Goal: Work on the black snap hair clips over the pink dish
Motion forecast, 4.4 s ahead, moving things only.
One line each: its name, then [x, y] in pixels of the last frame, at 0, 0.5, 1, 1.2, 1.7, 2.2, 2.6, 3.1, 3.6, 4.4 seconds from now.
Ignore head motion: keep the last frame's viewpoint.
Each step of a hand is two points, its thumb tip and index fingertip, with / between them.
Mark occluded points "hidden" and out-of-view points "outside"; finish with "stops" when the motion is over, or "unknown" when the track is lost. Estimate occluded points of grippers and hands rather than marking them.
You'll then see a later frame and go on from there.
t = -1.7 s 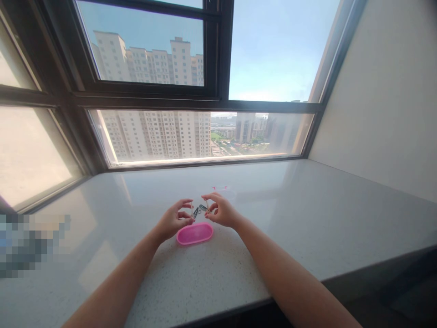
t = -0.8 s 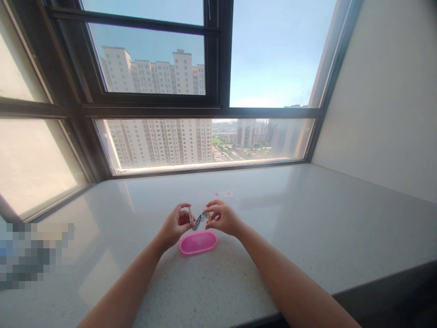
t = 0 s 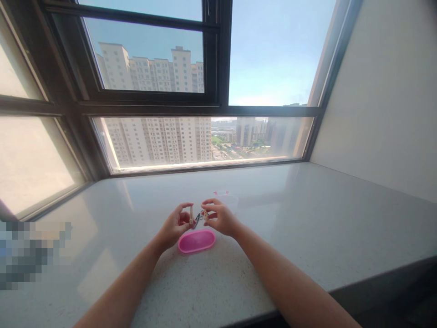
small wooden clothespin: [206, 215] [205, 215] [207, 212] [207, 214] [208, 214] [206, 216] [207, 217] [206, 218] [204, 218] [196, 228]
right hand: [205, 225]/[199, 207] [204, 223]/[198, 207] [207, 222]/[203, 198] [207, 224]/[203, 200] [205, 226]/[203, 205] [207, 224]/[201, 213] [204, 226]/[201, 214] [204, 230]/[200, 213] [202, 231]/[200, 210] [195, 247]/[188, 219]

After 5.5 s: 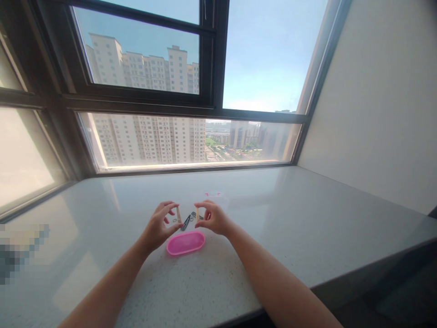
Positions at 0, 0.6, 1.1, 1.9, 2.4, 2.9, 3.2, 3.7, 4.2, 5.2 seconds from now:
right hand: [195, 228]/[194, 206] [195, 228]/[192, 204] [197, 227]/[193, 202] [197, 229]/[194, 201] [196, 230]/[194, 202] [198, 226]/[194, 201] [199, 222]/[196, 200] [199, 221]/[196, 200] [198, 221]/[195, 210] [196, 223]/[196, 220]

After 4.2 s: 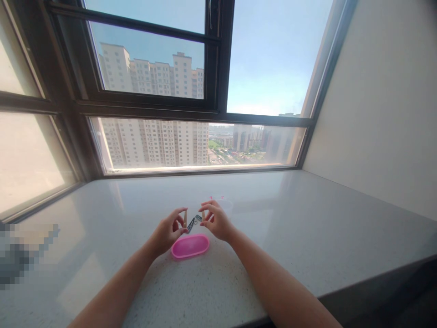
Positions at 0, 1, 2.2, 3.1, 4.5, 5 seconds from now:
left hand: [186, 229]/[188, 210] [187, 230]/[189, 212] [187, 229]/[187, 210] [187, 228]/[187, 219] [186, 227]/[186, 208] [187, 229]/[187, 211]
right hand: [202, 224]/[200, 213] [200, 226]/[201, 223] [199, 231]/[197, 210] [199, 230]/[197, 213] [199, 229]/[197, 210] [197, 231]/[197, 209]

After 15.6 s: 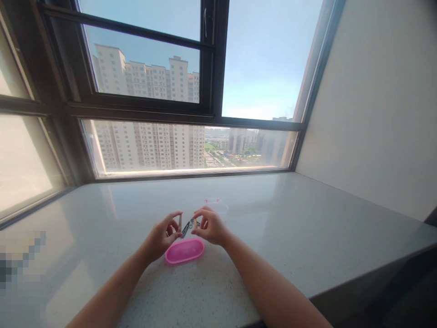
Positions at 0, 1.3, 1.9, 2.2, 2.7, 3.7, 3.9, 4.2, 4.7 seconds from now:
right hand: [192, 234]/[193, 220] [198, 228]/[193, 215] [199, 227]/[194, 211] [197, 228]/[195, 207] [201, 228]/[195, 205] [196, 232]/[192, 216] [195, 232]/[192, 225] [194, 232]/[191, 226] [195, 232]/[189, 229]

